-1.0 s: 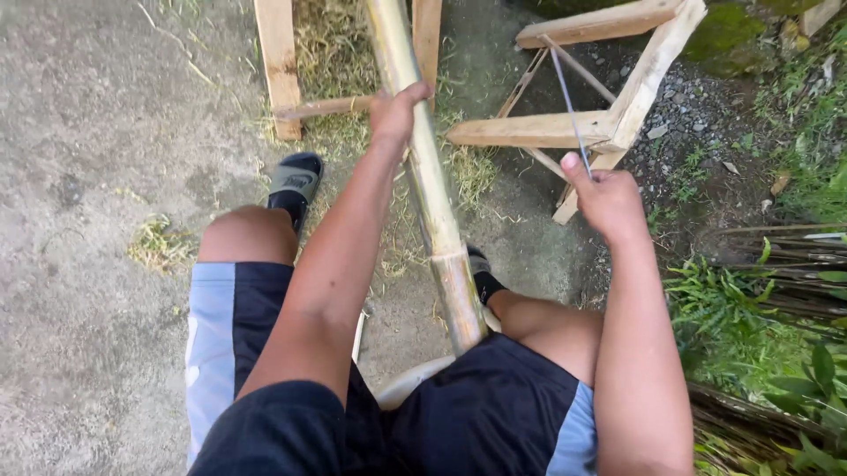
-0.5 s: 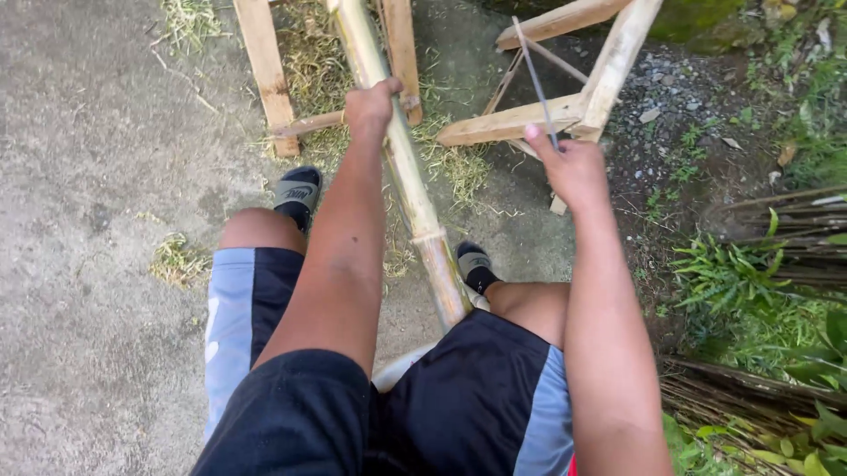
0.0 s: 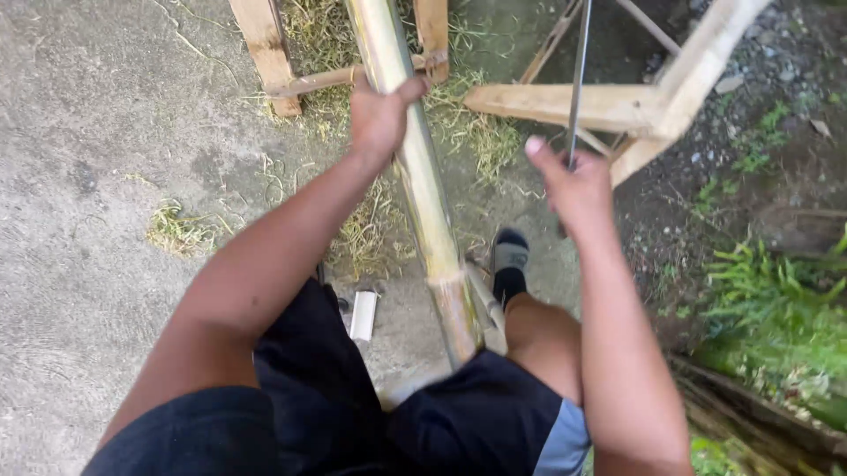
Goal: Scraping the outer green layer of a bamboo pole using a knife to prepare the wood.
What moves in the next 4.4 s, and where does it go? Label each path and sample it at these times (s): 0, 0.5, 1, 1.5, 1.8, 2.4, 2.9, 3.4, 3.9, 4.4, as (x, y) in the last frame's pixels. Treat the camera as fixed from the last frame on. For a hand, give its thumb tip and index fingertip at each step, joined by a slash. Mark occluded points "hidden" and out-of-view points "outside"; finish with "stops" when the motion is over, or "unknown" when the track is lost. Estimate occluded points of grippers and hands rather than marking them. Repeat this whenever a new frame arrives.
bamboo pole: (390, 73) (336, 47) (360, 91) (378, 105) stops
long knife with dark handle: (573, 126) (508, 154) (553, 166) (486, 257) (467, 244) (444, 185) (448, 182) (445, 182) (424, 108) (458, 187)
left hand: (422, 89)/(393, 80) (375, 62)/(343, 75) (360, 81)/(352, 93) (335, 236)/(337, 216) (381, 211)/(373, 198) (364, 161)/(363, 153) (364, 156)/(350, 128) (361, 153)/(336, 121) (326, 55)/(303, 25) (375, 153)/(355, 126)
right hand: (533, 148)/(543, 178) (480, 164)/(496, 190) (527, 172)/(545, 202) (457, 270)/(510, 258) (431, 263)/(496, 247) (407, 218)/(476, 193) (414, 214)/(483, 192) (410, 213)/(483, 197) (381, 126)/(462, 113) (422, 213)/(492, 193)

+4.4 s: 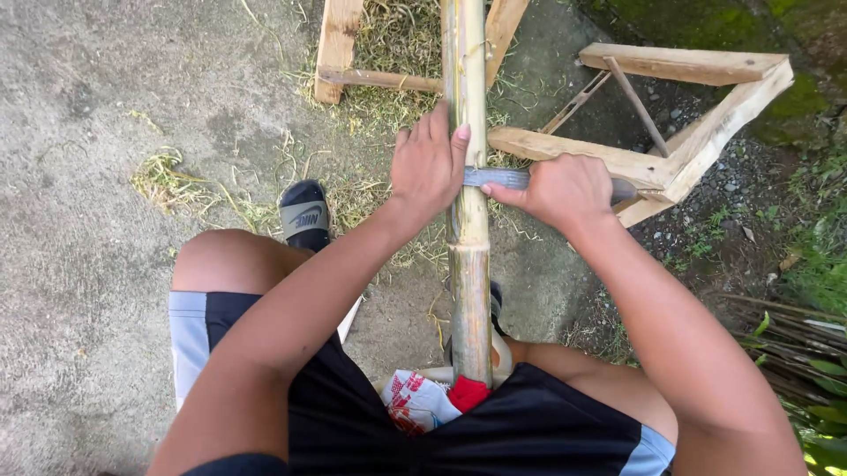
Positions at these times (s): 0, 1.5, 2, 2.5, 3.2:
long knife with dark handle: (527, 180) (526, 33) (524, 30) (521, 27) (520, 227)
right hand: (487, 195)/(549, 195) (474, 48)/(542, 23) unknown

